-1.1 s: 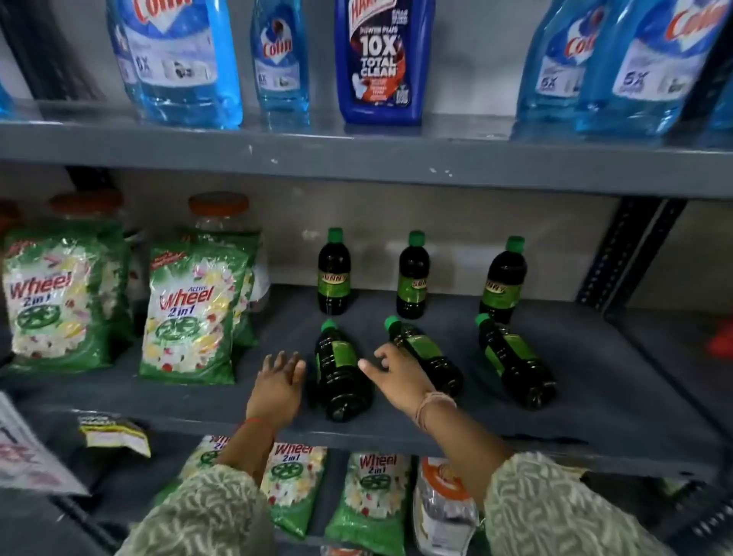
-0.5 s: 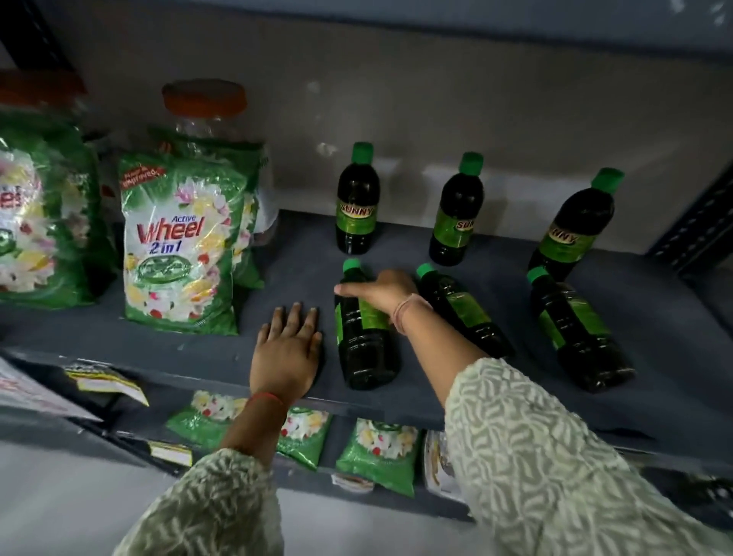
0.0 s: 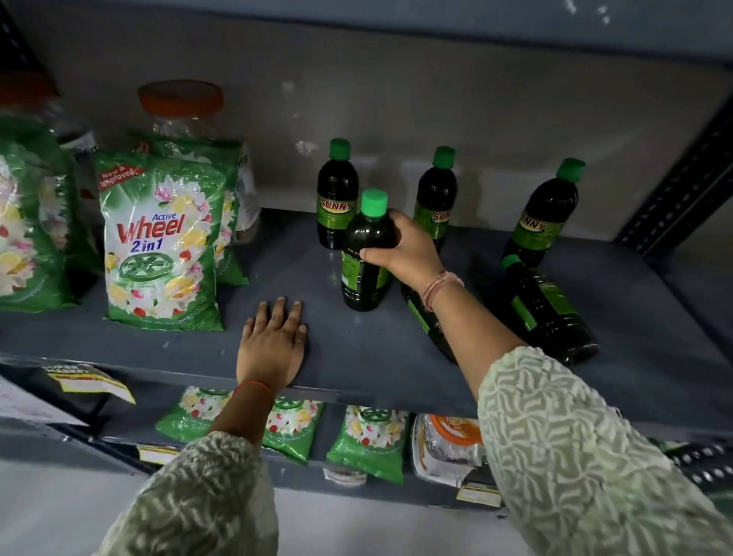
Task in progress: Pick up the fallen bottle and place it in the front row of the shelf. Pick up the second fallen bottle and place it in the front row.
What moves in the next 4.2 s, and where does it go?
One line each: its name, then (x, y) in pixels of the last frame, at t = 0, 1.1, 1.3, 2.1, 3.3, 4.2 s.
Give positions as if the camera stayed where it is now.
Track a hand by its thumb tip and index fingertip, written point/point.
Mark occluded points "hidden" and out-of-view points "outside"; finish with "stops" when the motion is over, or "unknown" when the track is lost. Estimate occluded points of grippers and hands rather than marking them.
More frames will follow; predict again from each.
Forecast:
dark Sunny bottle with green cap: (368, 254) (372, 259) (372, 260) (369, 323) stops
dark Sunny bottle with green cap: (426, 318) (426, 318) (426, 318) (426, 318) (454, 275) (451, 279)
left hand: (301, 324)/(296, 296) (307, 325)/(299, 298) (311, 327)/(305, 298) stops
right hand: (356, 255)/(368, 224) (357, 245)/(373, 220) (355, 247)/(369, 221) (388, 272)/(413, 240) (438, 253)/(456, 242) (437, 255)/(457, 233)

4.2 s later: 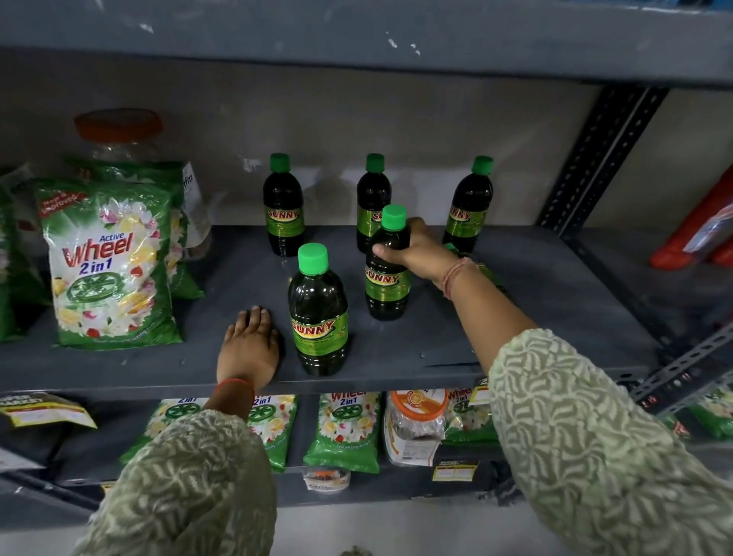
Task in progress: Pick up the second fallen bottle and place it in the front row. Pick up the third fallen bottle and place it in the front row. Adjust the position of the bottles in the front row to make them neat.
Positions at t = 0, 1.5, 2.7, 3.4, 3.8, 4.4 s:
dark Sunny bottle with green cap: (388, 266) (390, 311) stops
dark Sunny bottle with green cap: (486, 275) (472, 265) (459, 268) (469, 313) (469, 310) (498, 309)
left hand: (273, 328)/(263, 305) (273, 330)/(264, 306) (275, 329)/(264, 304) (273, 329)/(262, 306) (214, 334)/(229, 333) (409, 366)/(367, 341)
right hand: (373, 246)/(391, 227) (445, 288)/(486, 272) (454, 242)/(466, 225) (461, 283)/(466, 275) (450, 354)/(479, 312) (464, 361)/(502, 334)

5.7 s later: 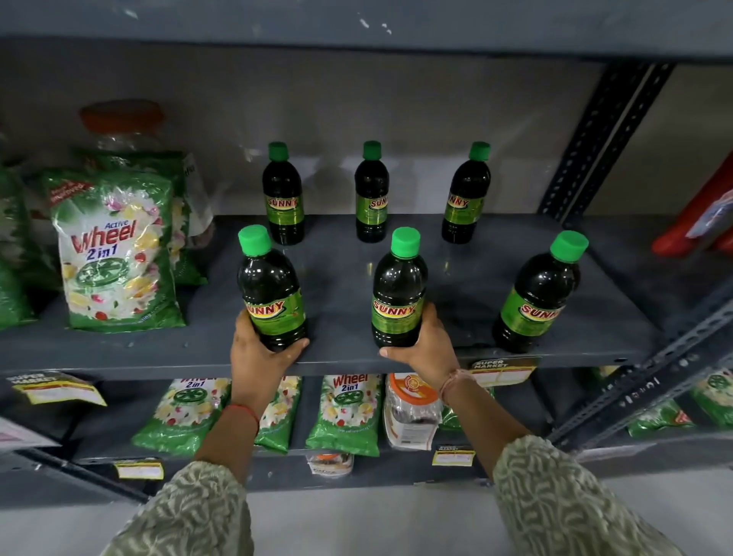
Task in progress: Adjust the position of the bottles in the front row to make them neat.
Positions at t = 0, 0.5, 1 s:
right hand: (379, 351)/(408, 307) (376, 352)/(404, 314) (364, 359)/(401, 309)

